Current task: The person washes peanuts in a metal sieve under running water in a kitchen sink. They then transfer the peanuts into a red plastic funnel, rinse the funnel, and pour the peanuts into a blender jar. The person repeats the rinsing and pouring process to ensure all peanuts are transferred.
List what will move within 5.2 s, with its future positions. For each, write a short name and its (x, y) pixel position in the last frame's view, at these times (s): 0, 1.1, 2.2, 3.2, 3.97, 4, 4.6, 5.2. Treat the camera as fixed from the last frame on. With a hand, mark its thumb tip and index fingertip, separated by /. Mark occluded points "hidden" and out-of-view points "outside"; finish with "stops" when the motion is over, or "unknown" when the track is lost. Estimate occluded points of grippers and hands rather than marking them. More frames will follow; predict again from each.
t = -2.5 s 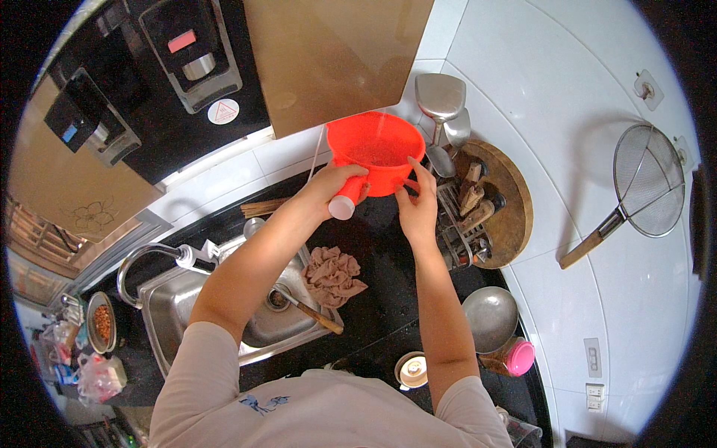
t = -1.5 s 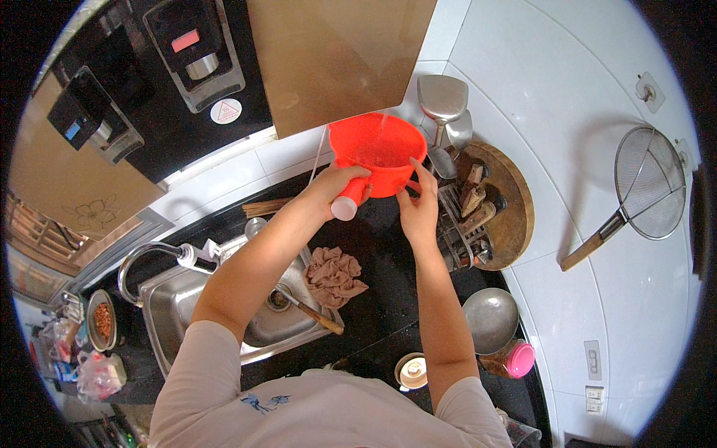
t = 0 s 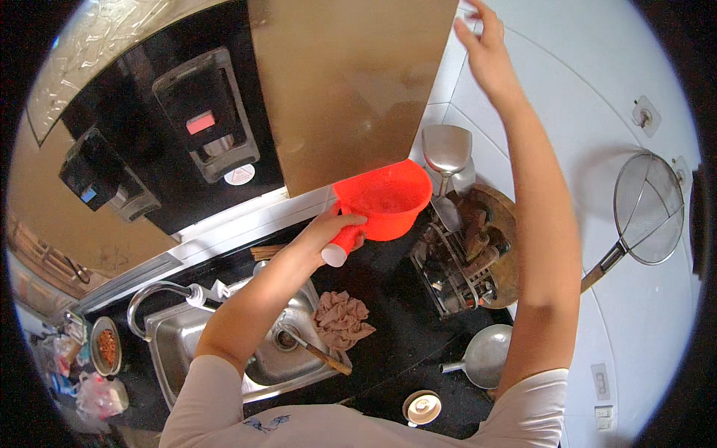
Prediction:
red plastic water scoop: (382, 202) (379, 207) (183, 405) (171, 393) outside outside outside outside
round metal sieve bowl: (106, 345) (106, 345) (106, 345) (108, 345) (153, 385) (164, 390) outside outside
pile of peanuts and seeds: (106, 346) (106, 346) (106, 346) (108, 348) (158, 386) (170, 391) outside outside
left hand: (365, 219)/(360, 202) (366, 223)/(364, 206) (180, 434)/(184, 424) (109, 364)/(107, 354) (141, 407)/(146, 397) (150, 411)/(154, 400) outside outside
right hand: (459, 16)/(463, 9) (457, 42)/(461, 29) (201, 416)/(197, 403) (184, 409)/(186, 399) outside outside outside outside

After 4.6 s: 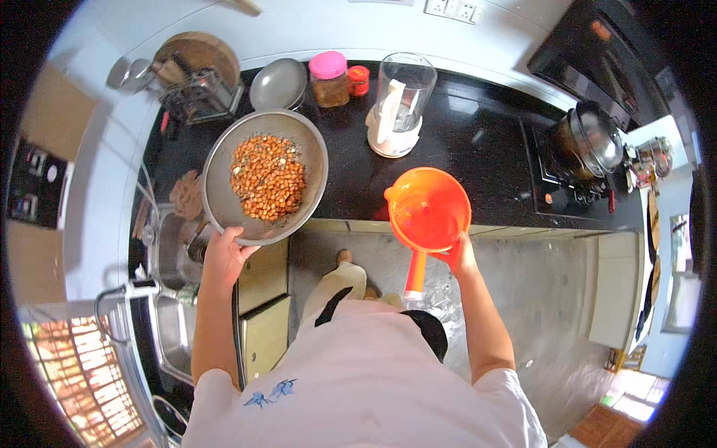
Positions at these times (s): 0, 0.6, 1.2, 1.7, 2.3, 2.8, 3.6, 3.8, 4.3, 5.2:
red plastic water scoop: (428, 211) (462, 203) (480, 197) (482, 205) (466, 172) stops
round metal sieve bowl: (266, 177) (391, 162) (451, 169) (455, 163) (479, 151) (415, 42) (411, 42) (468, 63) outside (147, 213)
pile of peanuts and seeds: (268, 177) (389, 156) (445, 165) (448, 159) (470, 149) (408, 42) (406, 42) (464, 60) (352, 89) (142, 217)
left hand: (237, 231)/(235, 213) (348, 201)/(335, 170) (429, 200)/(410, 171) (431, 191)/(413, 164) (453, 182)/(432, 150) (391, 69)/(379, 45) (373, 54)/(377, 45) (416, 73)/(422, 59) (256, 23)/(305, 26) (181, 267)/(155, 269)
right hand: (456, 230)/(445, 221) (476, 218)/(473, 209) (479, 209)/(475, 204) (490, 210)/(492, 204) (484, 130)/(479, 113) (439, 38)/(429, 22) (473, 13)/(470, 5) (563, 97)/(548, 84) (411, 22)/(373, 12) (195, 163)/(187, 163)

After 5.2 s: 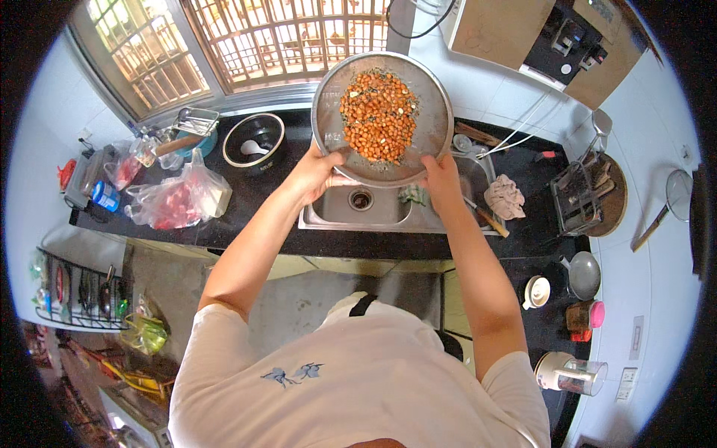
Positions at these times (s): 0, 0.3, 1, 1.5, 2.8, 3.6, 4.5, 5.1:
round metal sieve bowl: (382, 119) (401, 124) (582, 292) (565, 279) (561, 275) (558, 280) (553, 274) (554, 282)
pile of peanuts and seeds: (379, 115) (397, 122) (581, 287) (565, 269) (560, 266) (561, 270) (556, 269) (555, 275)
left hand: (348, 154)/(344, 131) (364, 157)/(363, 136) (545, 293)/(561, 274) (524, 272)/(549, 258) (521, 266)/(542, 248) (516, 267)/(538, 246) (512, 266)/(525, 256) (512, 267)/(527, 252)
right hand: (424, 152)/(425, 144) (441, 157)/(441, 156) (583, 329)/(589, 319) (553, 292)/(570, 300) (521, 308)/(528, 303) (521, 299)/(529, 297) (527, 319)/(536, 304) (519, 327)/(527, 310)

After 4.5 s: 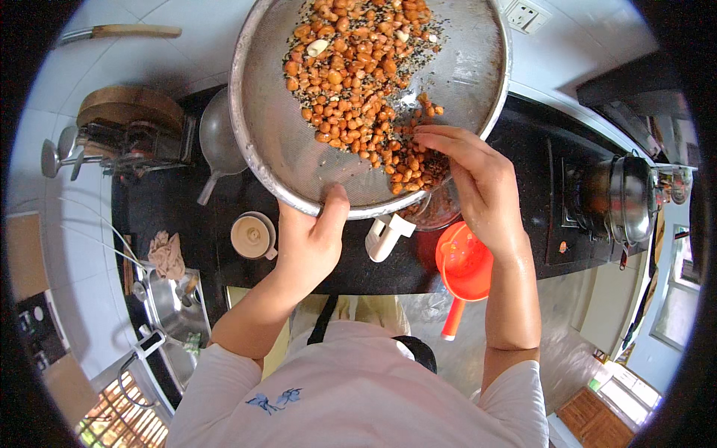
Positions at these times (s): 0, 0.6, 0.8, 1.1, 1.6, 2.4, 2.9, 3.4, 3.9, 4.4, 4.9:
round metal sieve bowl: (370, 90) (386, 87) (389, 87) (393, 87) (399, 83) (407, 89) (416, 90) (400, 76) (397, 80) (394, 82) (389, 84)
pile of peanuts and seeds: (358, 81) (371, 82) (374, 82) (377, 76) (380, 84) (387, 108) (386, 142) (389, 121) (379, 123) (380, 128) (369, 124)
left hand: (338, 191)/(319, 151) (339, 186)/(313, 144) (339, 186)/(316, 146) (342, 182)/(338, 155) (338, 173)/(331, 139) (344, 176)/(341, 145) (350, 173)/(341, 140) (336, 164)/(328, 137) (335, 165)/(324, 135) (339, 172)/(321, 142) (344, 180)/(313, 149)
right hand: (451, 164)/(428, 142) (462, 184)/(436, 167) (437, 188)/(422, 168) (420, 207)/(416, 188) (426, 72)/(412, 33) (427, 54)/(411, 33) (394, 91)/(385, 71) (465, 91)/(454, 66) (452, 143)/(441, 121) (454, 150)/(446, 134) (392, 178)/(408, 135)

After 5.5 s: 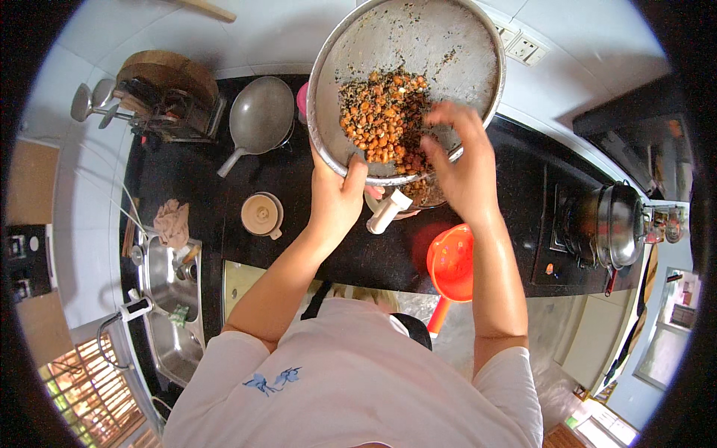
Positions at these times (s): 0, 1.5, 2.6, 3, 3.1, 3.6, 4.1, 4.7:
pile of peanuts and seeds: (385, 121) (384, 129) (379, 129) (387, 134) (394, 139) (397, 141) (394, 133) (394, 146)
left hand: (358, 155)/(342, 133) (359, 153)/(344, 130) (365, 151)/(342, 119) (369, 161)/(346, 136) (369, 164)/(345, 139) (370, 167)/(337, 141) (370, 157)/(337, 128) (370, 158)/(337, 129)
right hand: (433, 139)/(437, 118) (426, 133)/(418, 126) (369, 140)/(364, 115) (382, 151)/(377, 133) (391, 149)/(384, 131) (432, 141)/(423, 128) (448, 119)/(435, 106) (428, 138)/(420, 131)

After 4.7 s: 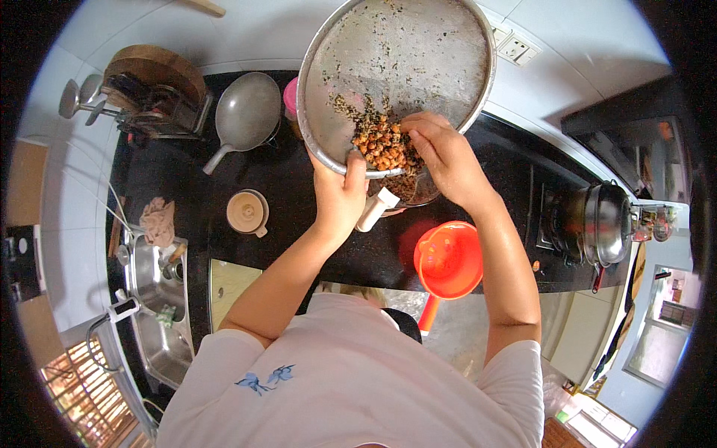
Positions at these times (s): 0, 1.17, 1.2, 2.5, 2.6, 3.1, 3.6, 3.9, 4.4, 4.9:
round metal sieve bowl: (397, 82) (395, 83) (395, 83) (394, 84) (395, 84) (392, 79) (380, 56) (480, 127) (459, 229) (449, 238)
pile of peanuts and seeds: (383, 143) (402, 173) (402, 175) (400, 186) stops
left hand: (358, 155)/(326, 125) (358, 160)/(331, 136) (358, 160)/(331, 137) (357, 158)/(326, 131) (357, 160)/(326, 130) (354, 158)/(320, 128) (347, 126)/(327, 94) (423, 190)/(420, 165) (418, 264)/(401, 235) (411, 275)/(403, 250)
right hand: (417, 136)/(409, 129) (394, 170)/(395, 155) (394, 174)/(396, 158) (428, 141)/(425, 130) (413, 145)/(412, 136) (417, 176)/(414, 167) (466, 180)/(472, 168) (488, 251)/(490, 244) (451, 234)/(446, 229) (454, 238)/(456, 232)

